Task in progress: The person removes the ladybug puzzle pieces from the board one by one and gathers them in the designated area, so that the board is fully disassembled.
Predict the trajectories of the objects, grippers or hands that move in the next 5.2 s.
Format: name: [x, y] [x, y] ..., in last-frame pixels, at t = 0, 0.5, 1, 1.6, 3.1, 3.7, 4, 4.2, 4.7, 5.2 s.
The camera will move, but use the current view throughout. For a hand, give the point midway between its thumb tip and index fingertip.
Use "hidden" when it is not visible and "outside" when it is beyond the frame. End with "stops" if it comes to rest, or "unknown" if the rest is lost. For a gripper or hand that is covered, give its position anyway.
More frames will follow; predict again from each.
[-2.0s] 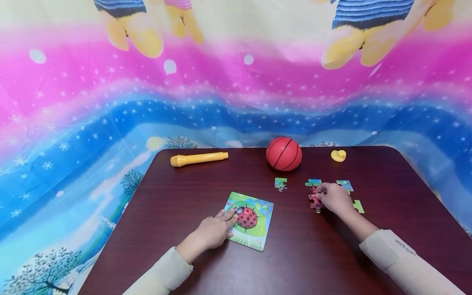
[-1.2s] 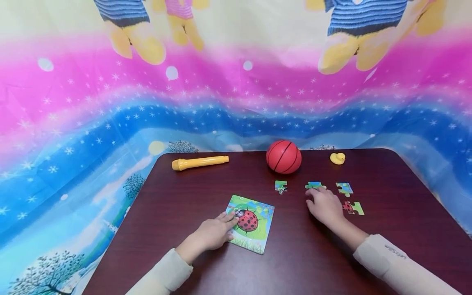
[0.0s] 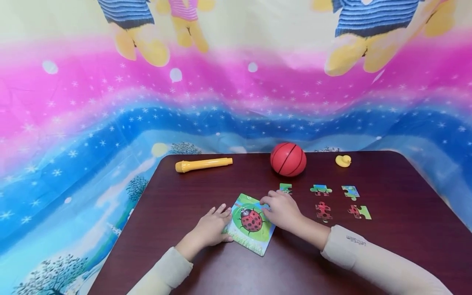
green puzzle piece with ladybug face: [239, 217] [239, 217] [237, 218] [237, 217] [262, 204] [280, 206] [285, 208] stops
right hand: [263, 209] [240, 218] [241, 226] [242, 220] [267, 199] [284, 201] [289, 203] [290, 203] [290, 204] [269, 220]

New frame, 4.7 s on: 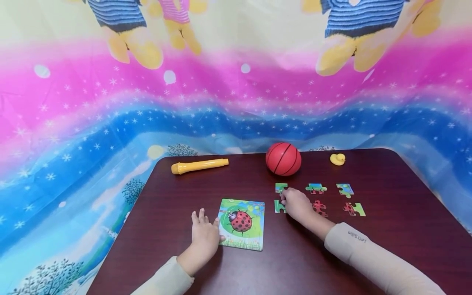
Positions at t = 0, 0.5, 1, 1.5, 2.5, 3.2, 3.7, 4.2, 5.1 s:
light green and white corner puzzle piece: [256, 242] [256, 242] hidden hidden [254, 241] [282, 230] [344, 227] [363, 236] [366, 236]
left hand: [223, 230] [224, 231] [229, 232] [228, 233] [228, 234] [230, 237] stops
right hand: [285, 203] [265, 219] [256, 240] [257, 242] [257, 233] [289, 224] [352, 224] [370, 229] [328, 211]

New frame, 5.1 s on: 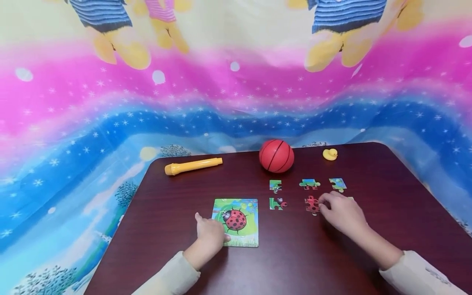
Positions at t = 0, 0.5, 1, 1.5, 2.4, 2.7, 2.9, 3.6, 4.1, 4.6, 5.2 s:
green and white edge puzzle piece: [237, 239] [237, 239] [237, 239] [237, 239] [237, 239] [234, 239] [233, 239] [232, 238] [260, 228] [303, 225] [317, 227]
left hand: [224, 237] [226, 228] [225, 228] [223, 228] stops
right hand: [321, 207] [267, 218] [235, 230] [234, 235] [239, 236] [239, 233] [239, 233] [237, 232] [266, 222] [310, 223] [326, 222]

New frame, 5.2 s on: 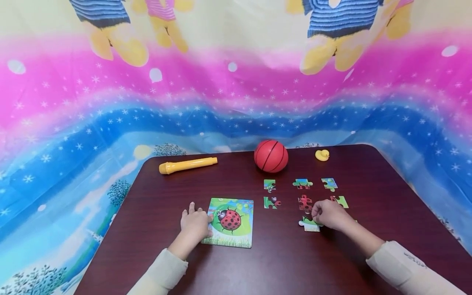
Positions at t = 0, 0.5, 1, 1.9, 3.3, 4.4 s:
white and green corner puzzle piece: [214, 237] [214, 237] [214, 237] [210, 235] [258, 223] hidden
right hand: [318, 220] [308, 219] [234, 225] [217, 235] [260, 218] unknown

